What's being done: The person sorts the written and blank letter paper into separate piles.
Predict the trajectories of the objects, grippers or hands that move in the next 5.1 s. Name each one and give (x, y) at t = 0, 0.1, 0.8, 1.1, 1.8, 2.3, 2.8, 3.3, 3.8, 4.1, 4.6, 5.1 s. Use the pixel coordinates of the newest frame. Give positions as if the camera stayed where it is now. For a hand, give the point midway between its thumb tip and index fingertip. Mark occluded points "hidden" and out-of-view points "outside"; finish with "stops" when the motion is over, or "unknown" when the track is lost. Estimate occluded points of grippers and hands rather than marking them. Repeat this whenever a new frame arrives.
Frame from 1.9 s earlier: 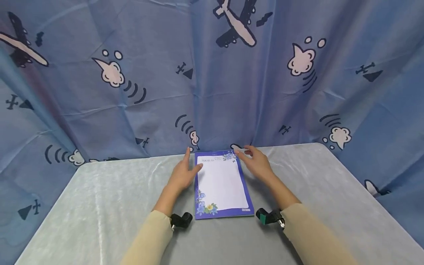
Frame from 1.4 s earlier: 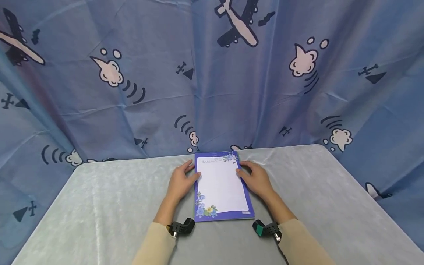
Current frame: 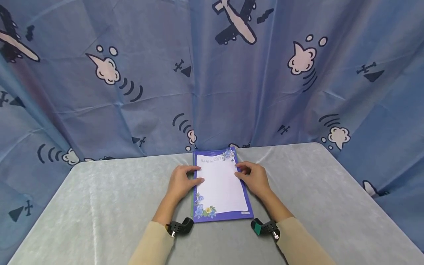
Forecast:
purple-bordered floral letter paper: (221, 184) (221, 184) (220, 179) (219, 178) (219, 177) (219, 177) (220, 179) (226, 171) (232, 167) (243, 159) (257, 164) (262, 163)
left hand: (209, 173) (209, 173) (205, 168) (205, 168) (205, 168) (205, 169) (205, 167) (210, 160) (217, 155) (226, 147) (239, 154) (241, 156)
right hand: (243, 169) (243, 169) (243, 167) (244, 166) (244, 165) (245, 165) (245, 165) (253, 154) (262, 150) (272, 143) (283, 143) (289, 143)

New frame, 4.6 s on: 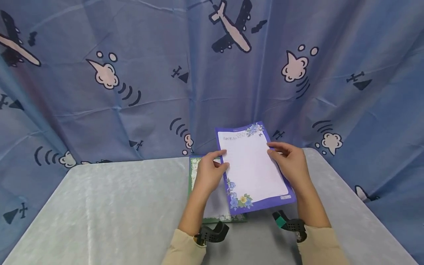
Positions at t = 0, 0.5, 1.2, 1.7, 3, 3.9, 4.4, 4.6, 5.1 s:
purple-bordered floral letter paper: (252, 167) (257, 166) (265, 167) (266, 170) (264, 183) stops
left hand: (235, 157) (237, 160) (245, 166) (248, 174) (249, 182) stops
right hand: (277, 147) (283, 147) (291, 154) (291, 155) (285, 170) (284, 173) (285, 174) (285, 174) (278, 173)

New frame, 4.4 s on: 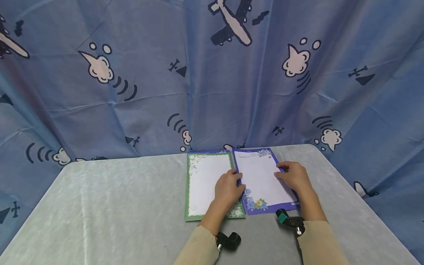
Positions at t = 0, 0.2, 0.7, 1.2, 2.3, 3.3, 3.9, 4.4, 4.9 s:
left hand: (250, 179) (250, 179) (251, 180) (246, 173) (196, 171) (197, 173) (197, 171) (197, 168) (200, 169)
right hand: (284, 170) (284, 171) (278, 170) (253, 166) (238, 174) (238, 174) (239, 172) (236, 169) (241, 166)

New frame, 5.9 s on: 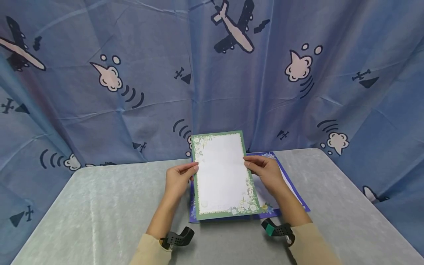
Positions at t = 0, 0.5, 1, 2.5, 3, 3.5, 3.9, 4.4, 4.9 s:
green-bordered floral letter paper: (223, 174) (224, 171) (220, 170) (183, 163) (170, 174) (166, 181) (166, 183) (166, 188) (165, 189)
left hand: (205, 165) (205, 161) (200, 157) (167, 154) (159, 158) (156, 165) (155, 169) (157, 175) (157, 181)
right hand: (252, 160) (254, 156) (253, 154) (217, 147) (200, 162) (194, 171) (192, 177) (193, 182) (193, 185)

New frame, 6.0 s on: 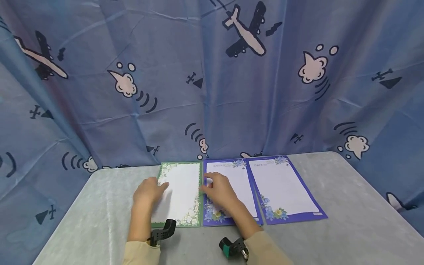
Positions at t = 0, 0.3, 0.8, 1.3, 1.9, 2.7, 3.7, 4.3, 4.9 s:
purple-bordered floral letter paper: (229, 191) (229, 191) (229, 191) (227, 191) (226, 191) (225, 189) (227, 188) (225, 184) (223, 180)
left hand: (170, 182) (186, 174) (208, 176) (216, 184) (217, 184) (214, 183) (216, 184) (213, 180) (211, 177)
right hand: (209, 181) (218, 176) (238, 171) (252, 173) (254, 174) (255, 174) (256, 174) (256, 170) (254, 167)

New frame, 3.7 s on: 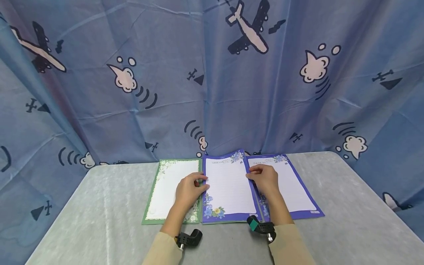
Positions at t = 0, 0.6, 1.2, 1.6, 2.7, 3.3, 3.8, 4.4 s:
purple-bordered floral letter paper: (229, 186) (227, 182) (225, 178) (224, 171) (226, 161) (247, 164) (264, 171) (278, 166)
left hand: (216, 182) (213, 178) (211, 175) (208, 169) (205, 155) (223, 161) (241, 169) (257, 156)
right hand: (256, 172) (255, 168) (254, 165) (254, 161) (259, 149) (281, 152) (300, 158) (310, 155)

